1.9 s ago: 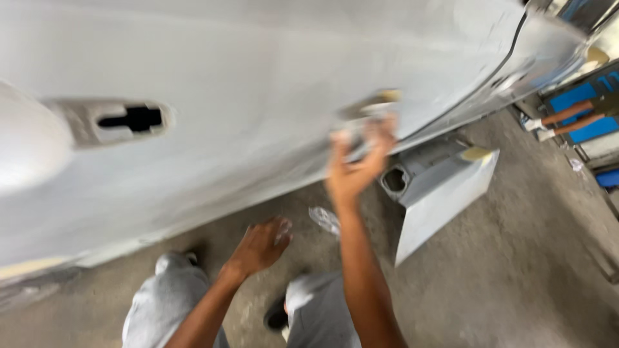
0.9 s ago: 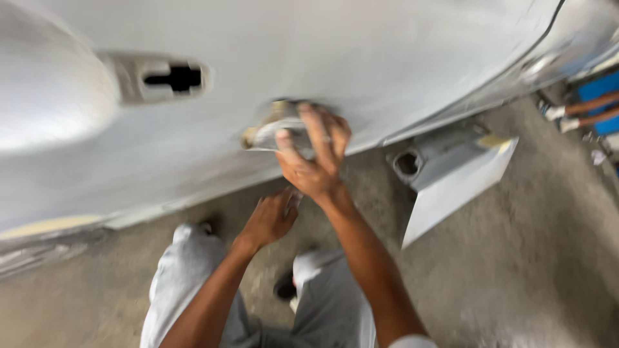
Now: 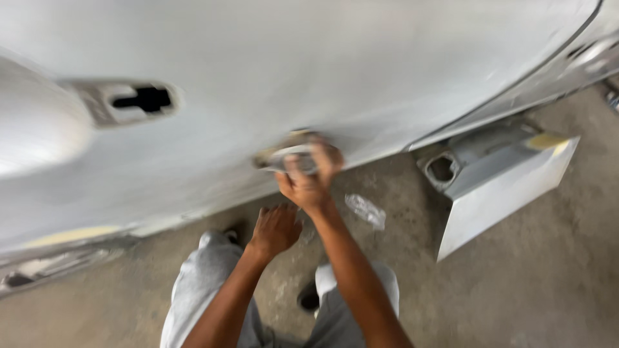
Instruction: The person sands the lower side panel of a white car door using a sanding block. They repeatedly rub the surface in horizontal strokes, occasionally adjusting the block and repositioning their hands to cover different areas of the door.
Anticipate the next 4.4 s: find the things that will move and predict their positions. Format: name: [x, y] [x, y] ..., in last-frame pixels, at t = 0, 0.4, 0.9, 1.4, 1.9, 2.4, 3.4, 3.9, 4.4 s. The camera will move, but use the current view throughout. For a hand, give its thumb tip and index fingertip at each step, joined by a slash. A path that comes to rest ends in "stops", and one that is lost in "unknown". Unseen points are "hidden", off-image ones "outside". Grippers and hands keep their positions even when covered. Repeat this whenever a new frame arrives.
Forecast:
yellow sanding block wrapped in gray sandpaper: [292, 155] [345, 139] [293, 146] [259, 169] [282, 158] [313, 156] [382, 143] [389, 147] [373, 201]
left hand: [296, 223]/[293, 205] [288, 229]/[281, 215] [284, 239]/[279, 227] [289, 242]/[280, 231] [290, 243]/[282, 227] [293, 239]/[284, 228] [288, 236]/[276, 222] [277, 228]/[268, 211] [358, 234]/[359, 208]
right hand: [348, 142]/[376, 131] [337, 143]/[378, 136] [301, 153]/[339, 150] [272, 167]/[286, 160] [291, 162]/[317, 153] [304, 159]/[330, 149] [362, 140]/[387, 139] [387, 147]/[399, 143] [379, 211]/[385, 194]

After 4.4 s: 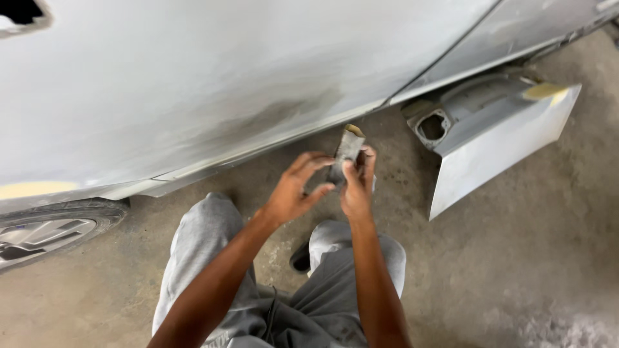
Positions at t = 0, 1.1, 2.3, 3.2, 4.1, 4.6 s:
yellow sanding block wrapped in gray sandpaper: [347, 154] [336, 167] [326, 121] [312, 109] [280, 119] [267, 125]
left hand: [331, 186]/[330, 159] [319, 181]/[315, 157] [281, 161]/[277, 130] [286, 159]/[285, 134] [293, 176]/[291, 158] [296, 181]/[298, 165]
right hand: [353, 163]/[360, 146] [330, 170]/[332, 155] [313, 117]/[329, 110] [319, 103]/[333, 95] [297, 109]/[307, 98] [289, 118]/[297, 107]

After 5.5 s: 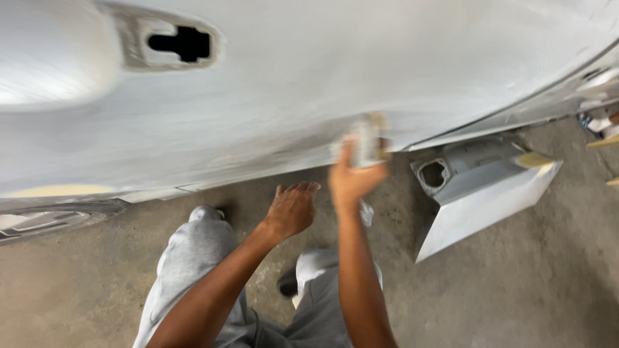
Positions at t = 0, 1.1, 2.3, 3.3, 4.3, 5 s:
yellow sanding block wrapped in gray sandpaper: [366, 140] [357, 134] [421, 136] [409, 138] [365, 155] [341, 204]
left hand: [308, 205]/[313, 189] [311, 209]/[316, 189] [292, 207]/[296, 180] [288, 215]/[290, 191] [282, 206]/[285, 181] [334, 208]/[335, 191]
right hand: [360, 138]/[374, 134] [359, 140]/[371, 140] [410, 125]/[422, 122] [388, 129]/[395, 127] [355, 154]/[364, 143] [326, 207]/[339, 193]

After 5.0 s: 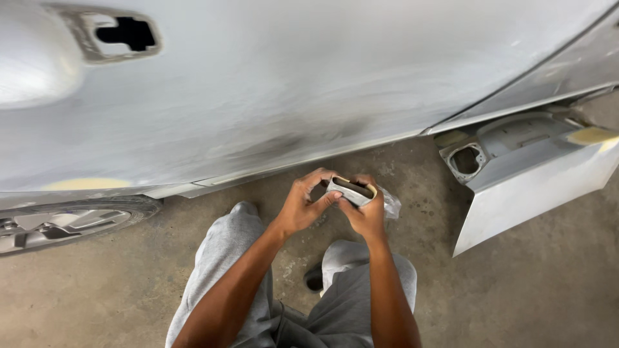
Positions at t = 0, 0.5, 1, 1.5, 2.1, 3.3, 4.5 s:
yellow sanding block wrapped in gray sandpaper: [351, 191] [357, 184] [355, 189] [359, 184] [360, 171] [357, 182] [343, 181]
left hand: [342, 195]/[342, 178] [347, 185]/[351, 171] [349, 183]/[355, 171] [353, 200]/[358, 164] [362, 210]/[349, 154] [345, 186]/[346, 168] [339, 186]/[333, 155]
right hand: [337, 195]/[350, 180] [348, 192]/[348, 180] [360, 183]/[355, 169] [368, 178]/[353, 169] [369, 174]/[372, 159] [347, 191]/[350, 172] [362, 179]/[355, 157]

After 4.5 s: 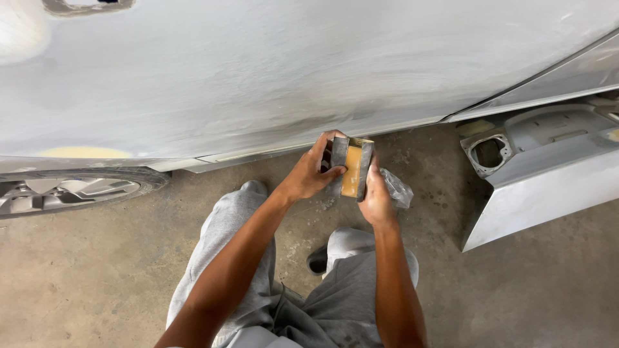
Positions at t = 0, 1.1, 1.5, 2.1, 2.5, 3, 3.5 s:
yellow sanding block wrapped in gray sandpaper: [352, 166] [345, 181] [338, 180] [333, 173] [437, 121] [402, 92] [467, 87]
left hand: [347, 171]/[343, 137] [336, 199]/[347, 141] [329, 200]/[345, 155] [328, 168]/[331, 138] [339, 160]/[339, 147] [343, 179]/[342, 161] [340, 177]/[337, 158]
right hand: [372, 165]/[367, 141] [350, 189]/[349, 174] [322, 209]/[331, 171] [315, 183]/[321, 164] [414, 121]/[439, 110] [386, 88]/[396, 91] [433, 80]/[455, 80]

